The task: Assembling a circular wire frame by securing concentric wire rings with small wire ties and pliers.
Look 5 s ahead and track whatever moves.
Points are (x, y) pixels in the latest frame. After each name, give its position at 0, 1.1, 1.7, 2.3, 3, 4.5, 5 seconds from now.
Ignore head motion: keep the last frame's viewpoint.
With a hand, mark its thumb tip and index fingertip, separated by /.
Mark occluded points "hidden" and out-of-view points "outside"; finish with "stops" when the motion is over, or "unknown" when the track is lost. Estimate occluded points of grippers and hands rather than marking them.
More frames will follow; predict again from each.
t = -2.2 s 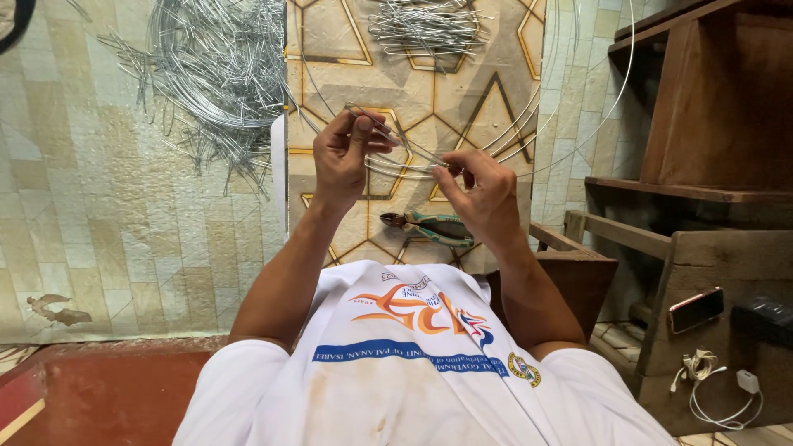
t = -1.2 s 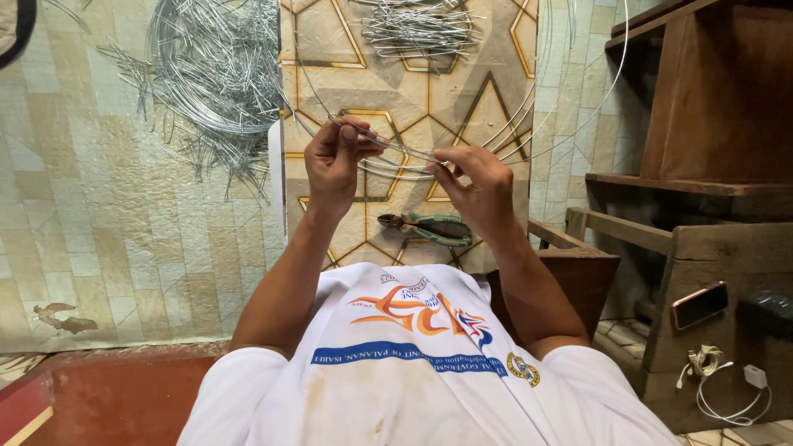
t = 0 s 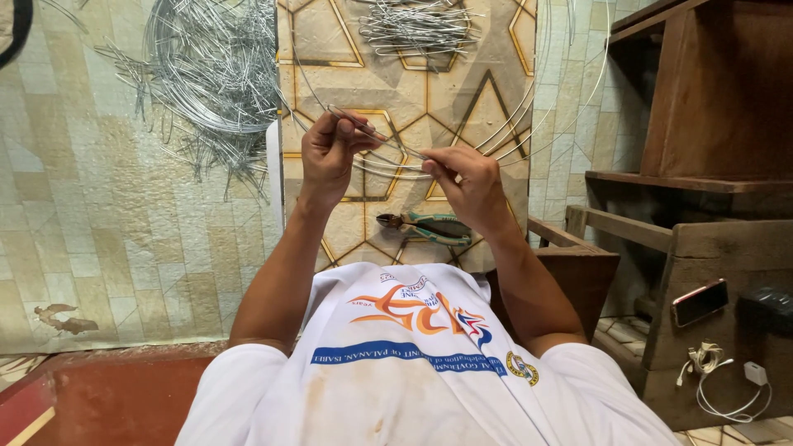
small bunch of short wire ties: (377, 136) (397, 164) (395, 158) (390, 156) (391, 163) (439, 184) (433, 174)
left hand: (346, 122)/(361, 120) (419, 177)/(418, 166) (412, 167)/(413, 159) (403, 163)/(403, 156) (410, 163)/(410, 162) (424, 181)/(422, 186) (427, 179)/(428, 178)
right hand: (424, 163)/(418, 154) (418, 177)/(418, 171) (414, 174)/(413, 165) (422, 167)/(417, 164) (424, 166)/(418, 164) (417, 176)/(414, 175) (423, 178)/(420, 176)

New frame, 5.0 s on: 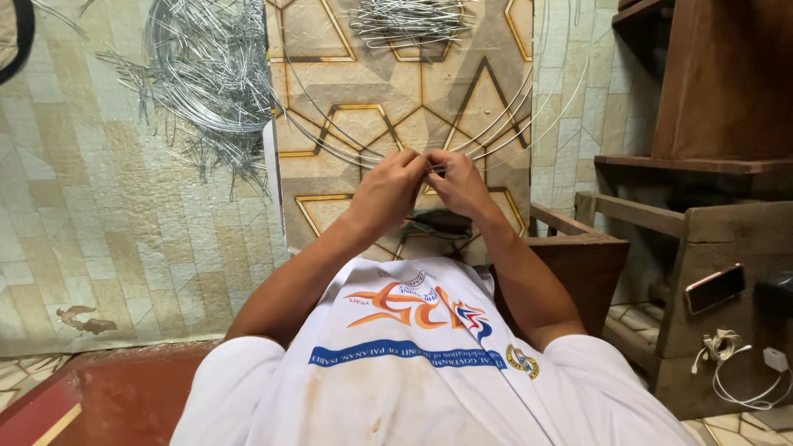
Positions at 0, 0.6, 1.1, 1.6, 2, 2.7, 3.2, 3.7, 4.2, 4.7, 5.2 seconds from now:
large silver wire rings: (429, 89) (431, 85) (430, 85) (425, 85) (427, 84) (428, 81) (424, 80) (427, 82) (430, 32) (405, 30) (403, 35)
small bunch of short wire ties: (428, 170) (413, 91) (405, 114) stops
left hand: (422, 175)/(423, 174) (383, 112)/(391, 96) (384, 115)/(391, 97) (408, 162)/(415, 158) (407, 163)/(413, 158) (416, 168)/(420, 168) (418, 172)/(423, 171) (416, 175)/(419, 172) (418, 170)/(419, 169) (417, 167)/(417, 164) (418, 162)/(417, 162)
right hand: (419, 174)/(417, 172) (413, 168)/(410, 168) (415, 162)/(412, 162) (412, 160)/(410, 157) (424, 164)/(436, 157) (412, 162)/(424, 164) (417, 162)/(426, 169) (419, 161)/(422, 171) (423, 158)/(429, 167) (421, 149)/(425, 165) (421, 145)/(425, 161)

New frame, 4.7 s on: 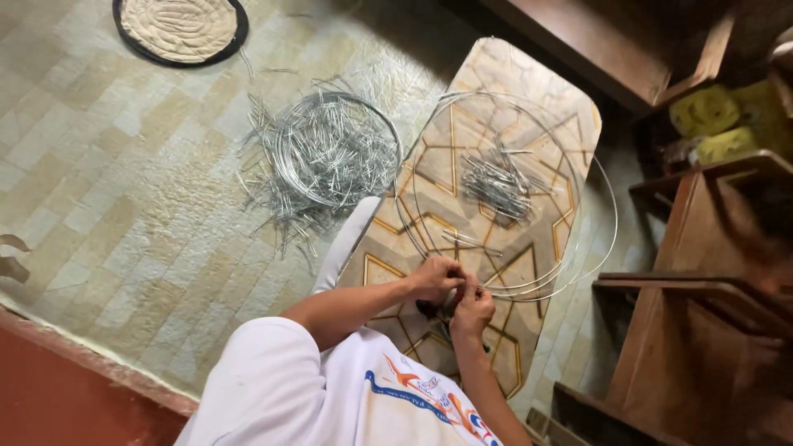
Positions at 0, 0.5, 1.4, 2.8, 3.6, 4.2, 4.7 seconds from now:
large silver wire rings: (502, 196) (498, 198) (503, 199) (513, 198) (508, 206) (514, 205) (508, 214)

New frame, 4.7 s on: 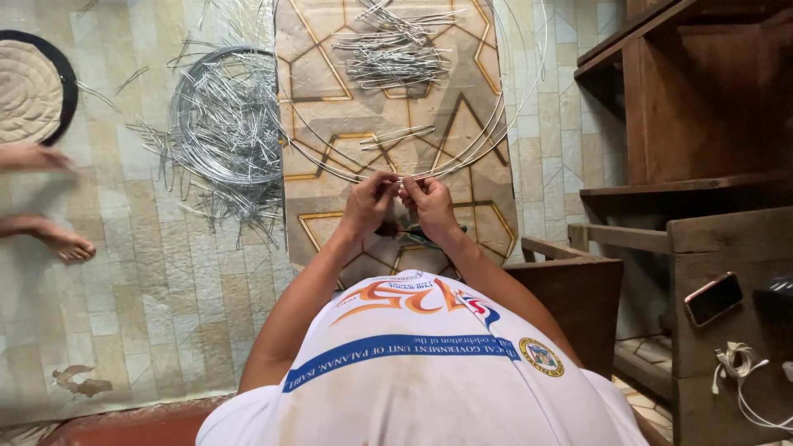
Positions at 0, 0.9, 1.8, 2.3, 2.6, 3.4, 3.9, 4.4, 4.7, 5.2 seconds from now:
large silver wire rings: (406, 84) (401, 92) (401, 93) (405, 94) (404, 95) (402, 98) (400, 93) (404, 96) (409, 106) (408, 108)
left hand: (399, 186)/(398, 182) (387, 177)/(391, 173) (381, 203)/(383, 197) (382, 212)/(384, 203) (384, 212)/(386, 206) (391, 199)/(392, 194) (391, 201)/(390, 199) (386, 204)/(387, 197) (386, 195)/(383, 195) (385, 202)/(386, 202)
right hand: (403, 176)/(406, 184) (393, 190)/(397, 197) (395, 193)/(398, 190) (400, 197)/(392, 189) (401, 199)/(395, 195) (402, 193)/(399, 191) (409, 199)/(409, 202) (410, 194)/(406, 190) (405, 186)/(404, 176) (413, 188)/(409, 194)

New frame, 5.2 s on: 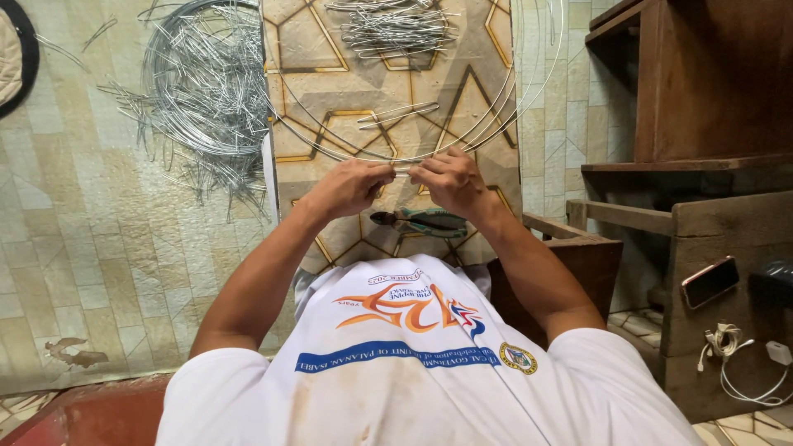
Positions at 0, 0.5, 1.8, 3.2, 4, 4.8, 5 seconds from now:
large silver wire rings: (413, 79) (410, 79) (420, 95) (414, 97) (415, 94) (413, 84) (411, 80)
green-handled pliers: (419, 222) (419, 222) (417, 219) (433, 191) (433, 187) (442, 201) (441, 200)
single short wire tie: (401, 173) (401, 168) (401, 163) (401, 159) (401, 160) (357, 179) (355, 174)
left hand: (385, 184)/(385, 184) (394, 178)/(391, 176) (386, 176)/(381, 169) (381, 167)/(384, 160) (384, 171)/(382, 164) (417, 181)/(438, 173) (418, 180)/(437, 175)
right hand: (415, 172)/(411, 178) (405, 171)/(408, 173) (419, 240)/(431, 214) (437, 198)/(436, 211) (436, 203)/(436, 211) (435, 211)/(438, 199) (438, 213)/(439, 204)

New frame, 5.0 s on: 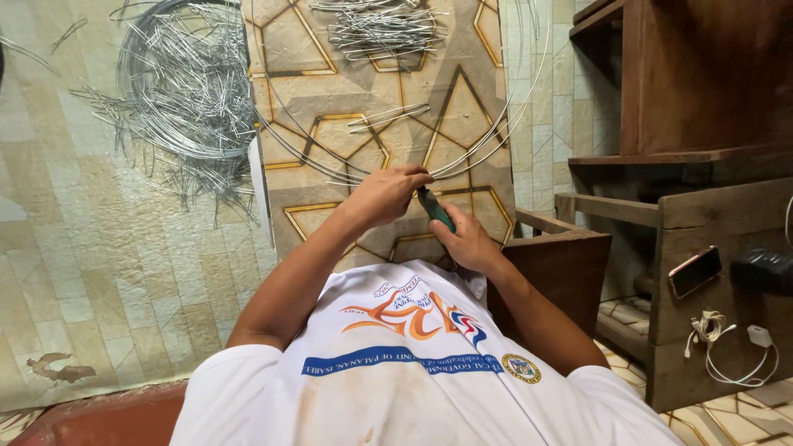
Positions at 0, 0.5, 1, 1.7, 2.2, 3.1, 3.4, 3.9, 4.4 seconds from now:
large silver wire rings: (400, 89) (396, 79) (396, 73) (401, 86) (402, 92) (404, 90) (404, 89) (401, 87) (403, 81)
green-handled pliers: (434, 207) (434, 209) (435, 210) (436, 211) (437, 212) (435, 212) (436, 211) (435, 211) (445, 218)
right hand: (432, 222)/(432, 211) (435, 230)/(432, 216) (436, 233)/(430, 216) (433, 235)/(428, 209) (435, 236)/(429, 205) (433, 236)/(429, 202) (433, 234)/(429, 201) (428, 232)/(432, 207) (423, 254)/(444, 233)

